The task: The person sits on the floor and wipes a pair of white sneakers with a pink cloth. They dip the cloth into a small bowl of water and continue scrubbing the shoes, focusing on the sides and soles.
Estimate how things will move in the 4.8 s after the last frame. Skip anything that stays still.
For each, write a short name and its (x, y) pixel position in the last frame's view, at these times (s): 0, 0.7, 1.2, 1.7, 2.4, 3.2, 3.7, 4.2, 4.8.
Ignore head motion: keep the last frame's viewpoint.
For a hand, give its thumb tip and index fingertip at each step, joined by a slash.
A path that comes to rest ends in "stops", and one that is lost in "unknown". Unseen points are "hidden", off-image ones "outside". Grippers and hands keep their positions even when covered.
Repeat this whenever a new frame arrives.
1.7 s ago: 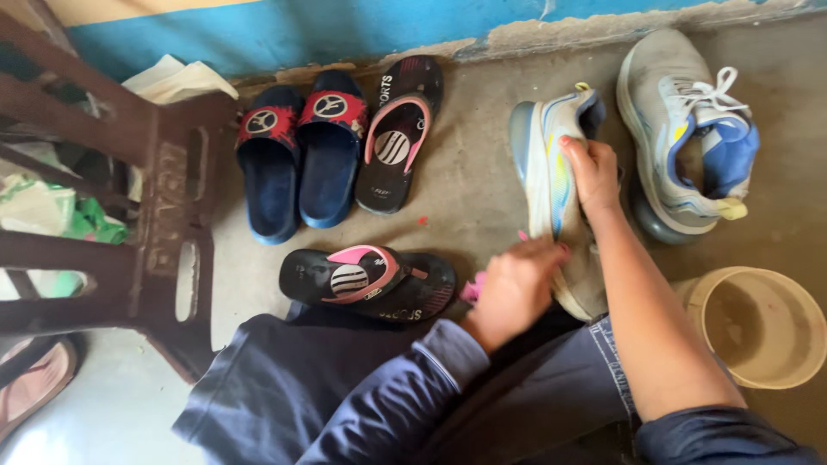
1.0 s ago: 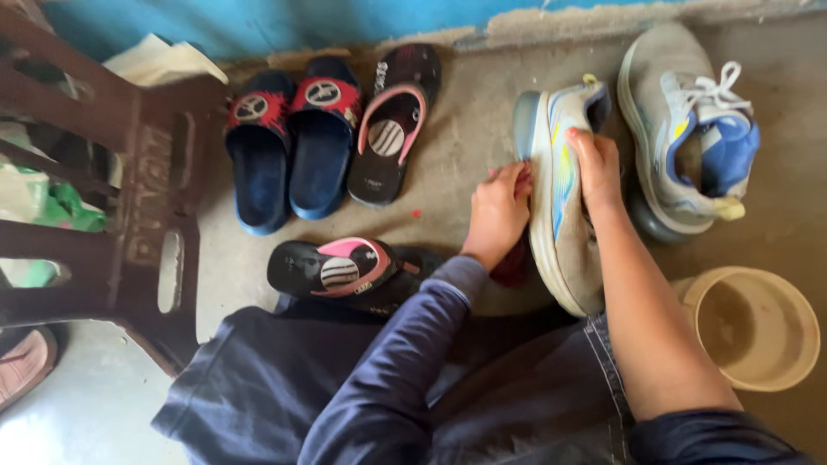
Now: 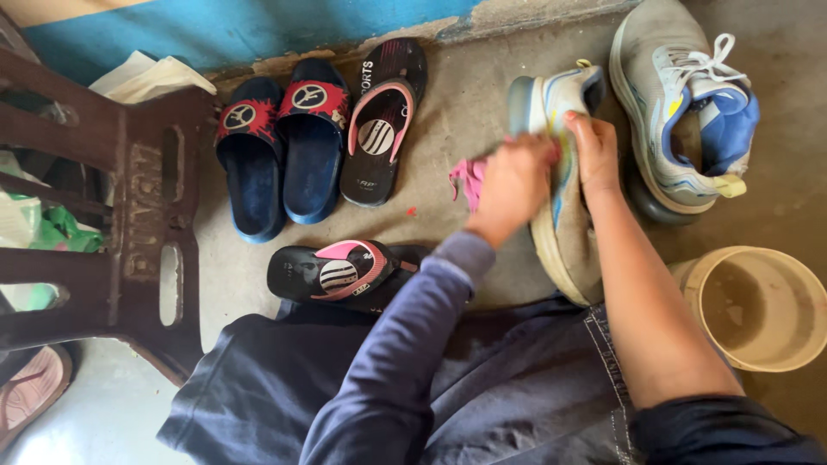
pink cloth: (470, 178) (470, 225) (475, 244) (467, 233) (476, 171) (505, 225) (485, 214) (475, 209) (475, 241)
left hand: (539, 164)/(550, 157) (536, 240)/(558, 226) (547, 259)/(555, 250) (538, 193)/(549, 180) (541, 100)/(544, 83) (535, 119)/(543, 111) (535, 173)/(543, 165) (531, 209)/(540, 198) (534, 236)/(547, 221)

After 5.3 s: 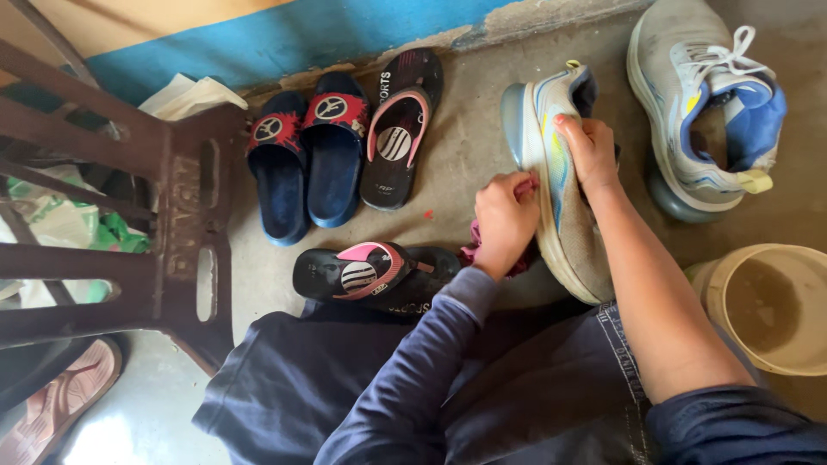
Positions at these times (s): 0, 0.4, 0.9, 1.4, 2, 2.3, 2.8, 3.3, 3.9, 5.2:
white sneaker with blue and yellow accents: (558, 181) (560, 182) (558, 184) (558, 180) (557, 179) (557, 176) (553, 180) (548, 181) (559, 177) (546, 163)
pink cloth: (488, 243) (517, 245) (504, 206) (509, 228) (510, 242) (507, 247) (487, 193) (492, 190) (509, 215) (475, 248)
left hand: (525, 189)/(532, 177) (526, 159)/(531, 150) (515, 98)/(518, 90) (521, 138)/(530, 133) (530, 189)/(537, 183) (528, 218)/(529, 209) (492, 103)/(497, 89) (506, 82)/(506, 75) (518, 123)/(522, 122) (447, 236)/(445, 221)
right hand: (561, 120)/(567, 145) (554, 120)/(563, 143) (544, 125)/(558, 142) (551, 121)/(558, 139) (557, 120)/(562, 139) (559, 119)/(564, 137) (554, 122)/(553, 141) (541, 122)/(548, 138) (554, 115)/(558, 138) (545, 108)/(548, 103)

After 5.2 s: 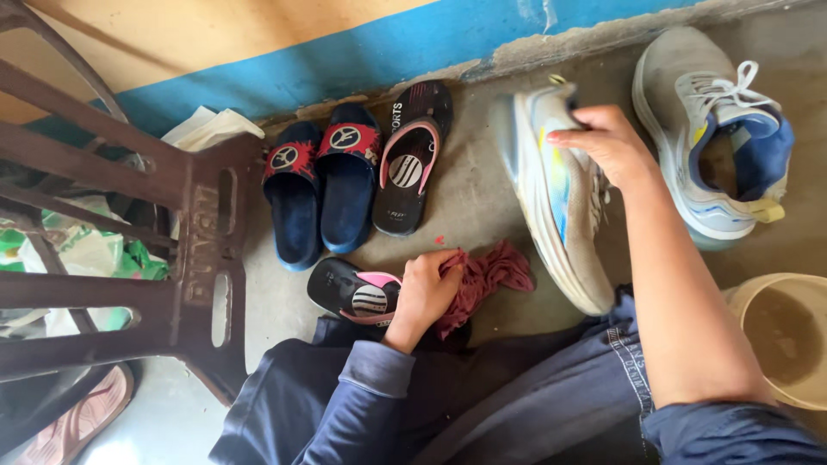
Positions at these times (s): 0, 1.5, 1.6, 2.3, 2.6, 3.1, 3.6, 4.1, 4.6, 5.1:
white sneaker with blue and yellow accents: (556, 194) (534, 234) (531, 235) (522, 225) (505, 217) (504, 222) (494, 228) (480, 240) (472, 253) (460, 279)
pink cloth: (486, 276) (432, 239) (429, 238) (432, 235) (426, 276) (442, 244) (416, 255) (398, 269) (385, 261) (397, 212)
left hand: (459, 264)/(456, 250) (425, 222)/(431, 193) (422, 223)/(426, 193) (453, 251)/(431, 223) (479, 275)/(473, 257) (444, 246)/(439, 232) (407, 230)/(411, 222) (406, 229)/(404, 218) (360, 205)/(357, 203) (395, 217)/(378, 201)
right hand: (555, 141)/(557, 137) (453, 245)/(471, 235) (451, 244)/(468, 236) (460, 201)/(465, 194) (467, 188)/(470, 182) (458, 200)/(463, 195) (446, 223)/(453, 219) (433, 264)/(442, 254) (407, 284)/(414, 277) (392, 336)/(395, 323)

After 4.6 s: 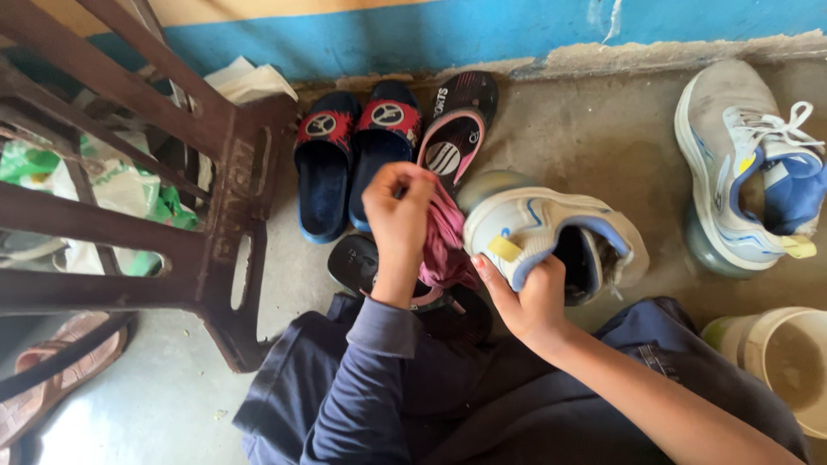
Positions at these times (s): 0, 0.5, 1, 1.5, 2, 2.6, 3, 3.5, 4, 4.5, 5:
white sneaker with blue and yellow accents: (550, 238) (528, 263) (511, 238) (543, 226) (545, 234) (581, 198) (592, 199) (597, 176) (610, 186) (600, 182) (604, 171)
pink cloth: (442, 238) (450, 193) (438, 191) (450, 229) (459, 182) (477, 204) (490, 201) (475, 185) (493, 193) (477, 206) (478, 207)
left hand: (425, 178)/(423, 176) (449, 197)/(431, 179) (447, 221)/(439, 184) (465, 209)/(443, 179) (475, 197)/(468, 154) (491, 210)/(479, 183) (503, 206)/(499, 184) (558, 154)/(558, 143) (579, 167)/(592, 154) (545, 210)/(559, 199) (563, 193)/(564, 181)
right hand: (478, 260)/(483, 255) (451, 310)/(454, 299) (481, 263)/(488, 247) (547, 219)/(543, 194) (586, 194)/(569, 191) (505, 244)/(506, 231) (512, 228)/(511, 228) (536, 220)/(533, 216) (553, 235)/(539, 227) (545, 238)/(544, 220) (586, 175)/(590, 175)

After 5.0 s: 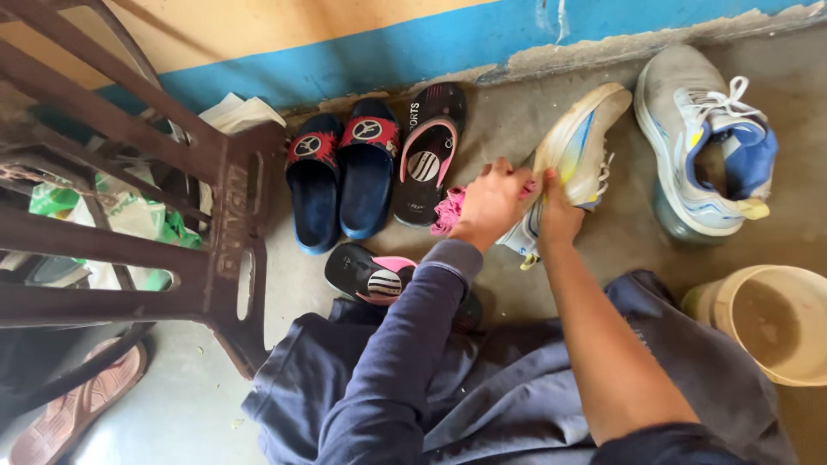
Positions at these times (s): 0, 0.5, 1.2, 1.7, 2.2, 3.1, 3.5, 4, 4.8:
pink cloth: (450, 212) (462, 198) (462, 203) (467, 218) (458, 212) (492, 146) (507, 132) (541, 151) (488, 158)
left hand: (528, 190)/(527, 179) (538, 172)/(544, 161) (523, 186)/(535, 168) (504, 232)/(516, 216) (524, 189)/(538, 181) (562, 119)/(568, 105) (576, 99)/(577, 87) (542, 158)/(546, 145) (554, 129)/(566, 122)
right hand: (552, 171)/(559, 171) (565, 172)/(563, 171) (569, 173)/(561, 183) (566, 175)/(562, 181) (563, 170)/(555, 184) (563, 173)/(549, 201) (569, 171)/(553, 196) stops

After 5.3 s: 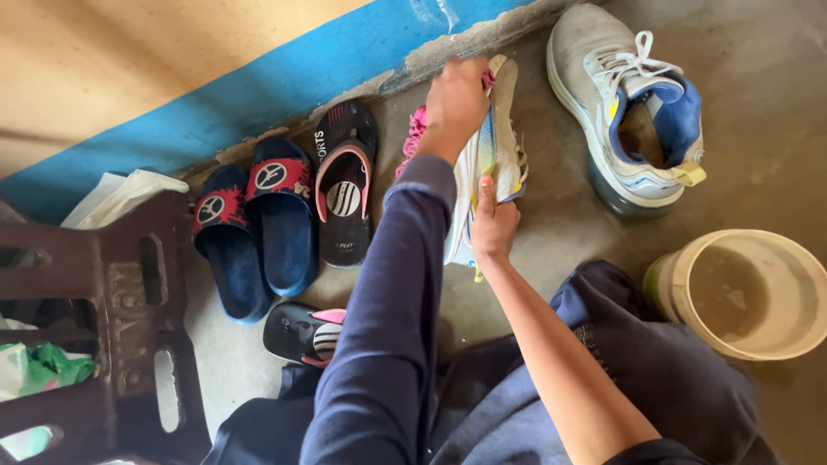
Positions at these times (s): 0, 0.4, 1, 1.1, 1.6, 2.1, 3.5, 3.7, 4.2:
pink cloth: (415, 134) (408, 153) (392, 194) (396, 185) (414, 112) (415, 113) (394, 177) (397, 149) (412, 119)
left hand: (479, 85)/(485, 74) (488, 115)/(486, 107) (456, 169)/(462, 166) (458, 154)/(464, 152) (478, 73)/(479, 60) (480, 80)/(480, 69) (460, 133)/(459, 127) (466, 108)/(465, 102) (479, 70)/(475, 66)

